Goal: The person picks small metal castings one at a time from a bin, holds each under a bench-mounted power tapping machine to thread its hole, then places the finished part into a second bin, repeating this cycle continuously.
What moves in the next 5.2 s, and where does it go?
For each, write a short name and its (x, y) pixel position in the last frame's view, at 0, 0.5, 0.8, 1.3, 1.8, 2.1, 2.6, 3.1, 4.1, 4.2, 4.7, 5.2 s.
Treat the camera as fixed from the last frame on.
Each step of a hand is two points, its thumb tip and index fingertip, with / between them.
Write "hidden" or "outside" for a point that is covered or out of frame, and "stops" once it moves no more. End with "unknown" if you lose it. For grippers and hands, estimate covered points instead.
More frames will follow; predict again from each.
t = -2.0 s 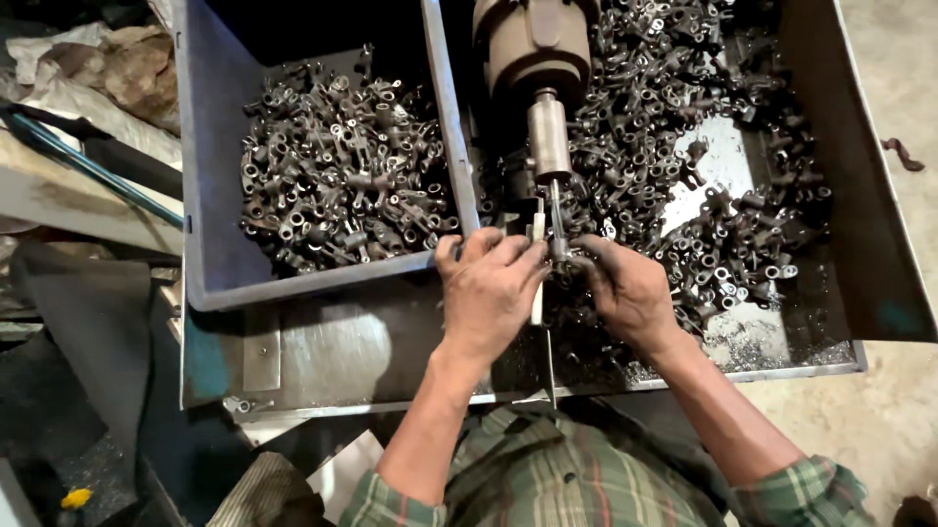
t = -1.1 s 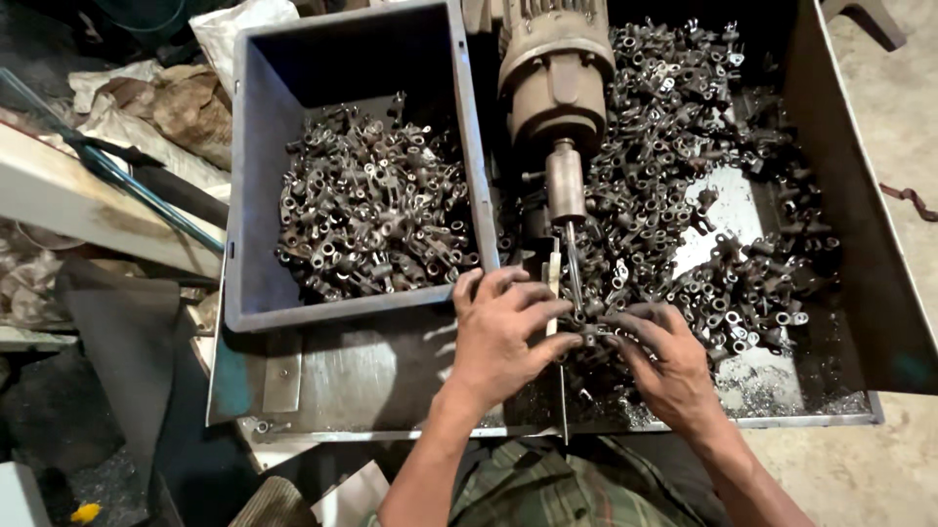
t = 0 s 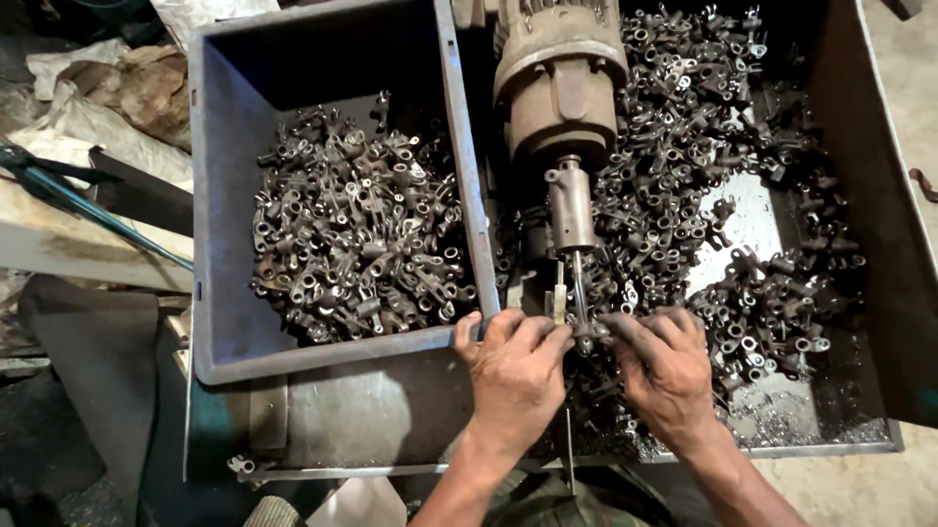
small metal casting: (585, 335) (577, 308) (570, 309) hidden hidden hidden hidden hidden hidden hidden hidden hidden
small metal casting: hidden hidden hidden hidden (588, 345) (579, 335) (581, 323) (579, 306) hidden hidden hidden hidden
left hand: (559, 345)/(567, 331) (556, 316)/(559, 307) (554, 317)/(556, 311) (446, 286)/(441, 265) (576, 363)/(566, 334) (564, 346)/(565, 333) (560, 326)/(562, 313) (557, 314)/(562, 306) (507, 308)/(499, 280) (562, 348)/(545, 309) (565, 357)/(565, 337) (556, 339)/(558, 319)
right hand: (615, 340)/(610, 313) (602, 307)/(598, 283) (597, 311)/(592, 290) (685, 449)/(649, 402) (620, 348)/(607, 324) (605, 341)/(601, 314) (607, 321)/(602, 295) (608, 305)/(602, 281) (629, 374)/(612, 354) (627, 373)/(619, 354) (606, 345)/(598, 327) (612, 334)/(596, 316)

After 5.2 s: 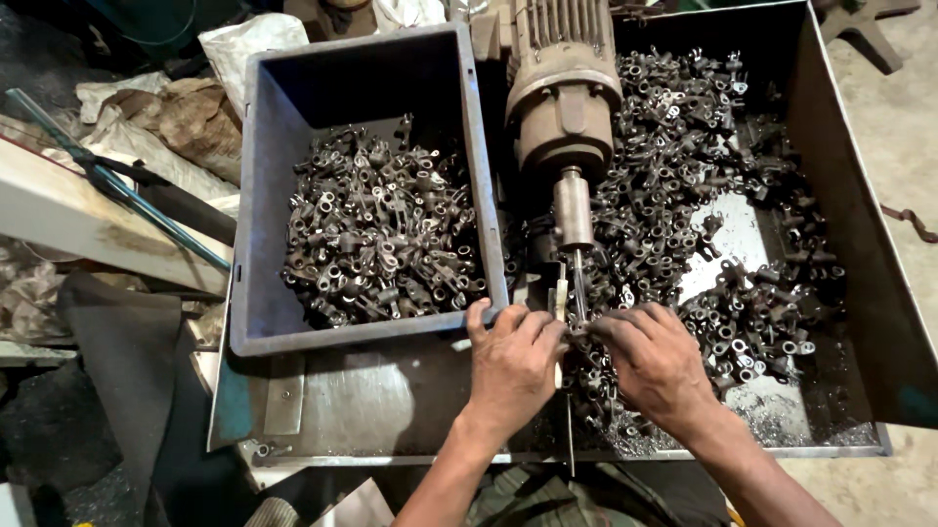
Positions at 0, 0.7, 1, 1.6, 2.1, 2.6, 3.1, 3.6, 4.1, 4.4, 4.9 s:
small metal casting: hidden hidden hidden hidden hidden (588, 346) (577, 341) (580, 337) (583, 329) (576, 319) (560, 369)
left hand: (558, 343)/(559, 322) (559, 338)/(560, 315) (563, 330)/(562, 312) (557, 356)/(557, 339) (451, 273)/(460, 258) (572, 356)/(565, 328) (561, 350)/(561, 342) (561, 344)/(562, 334) (561, 337)/(563, 321) (557, 329)/(560, 315) (529, 364)/(533, 360)
right hand: (611, 340)/(596, 321) (608, 329)/(598, 312) (608, 321)/(597, 305) (603, 349)/(587, 341) (589, 322)/(596, 308) (613, 350)/(603, 329) (604, 345)/(596, 320) (606, 342)/(602, 319) (610, 334)/(602, 307) (606, 325)/(600, 302) (608, 395)/(611, 364)

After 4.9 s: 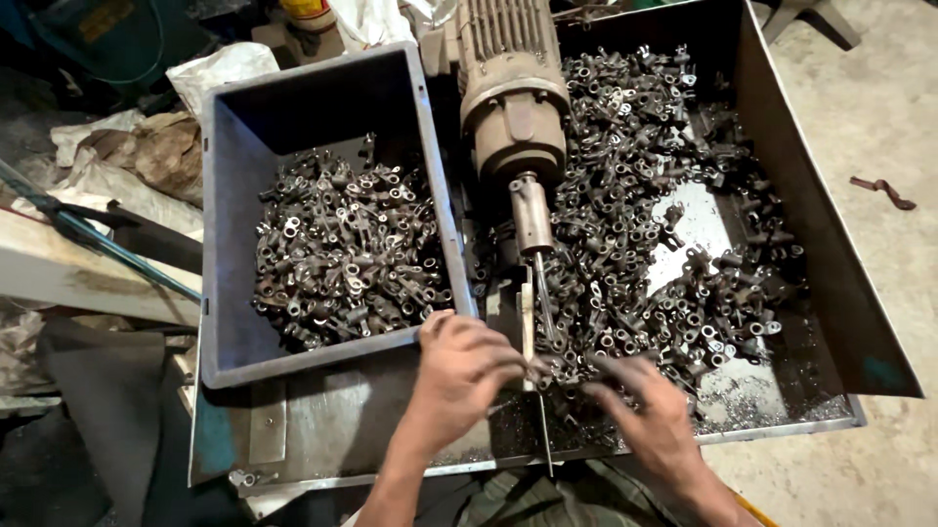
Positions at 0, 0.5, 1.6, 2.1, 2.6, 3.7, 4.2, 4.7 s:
left hand: (509, 368)/(513, 364) (506, 323)/(496, 303) (546, 356)/(540, 338) (548, 348)/(545, 330) (543, 343)/(541, 320) (542, 354)/(541, 343) (494, 308)/(492, 292) (554, 362)/(545, 338)
right hand: (593, 392)/(594, 361) (593, 318)/(610, 313) (578, 354)/(569, 337) (593, 339)/(591, 326) (590, 332)/(586, 318) (592, 339)/(586, 325) (572, 332)/(571, 307) (590, 362)/(581, 330)

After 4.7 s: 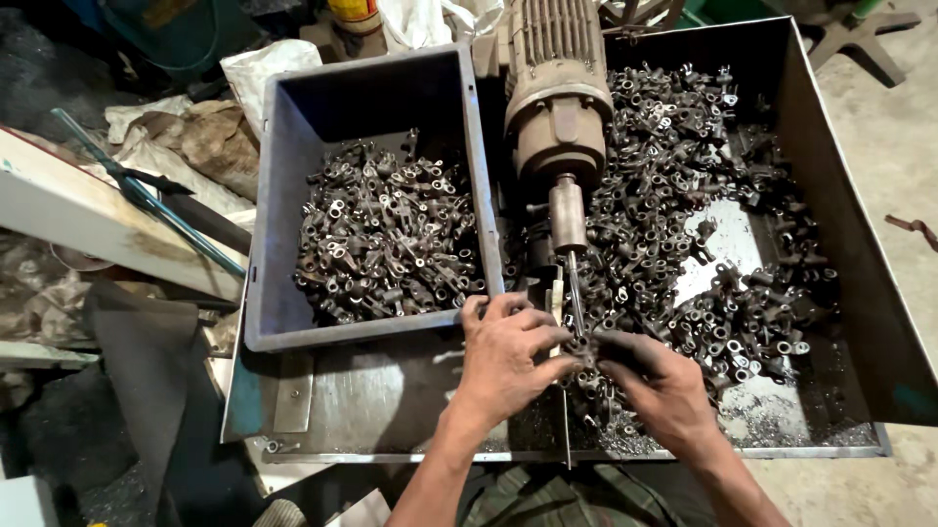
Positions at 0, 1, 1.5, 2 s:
small metal casting: (585, 353) (576, 326) (577, 330) (421, 253)
left hand: (574, 364)/(567, 340) (562, 328)/(562, 317) (563, 333)/(566, 324) (453, 281)/(462, 270)
right hand: (609, 369)/(602, 337) (600, 326)/(602, 303) (600, 333)/(604, 307) (580, 363)/(580, 326)

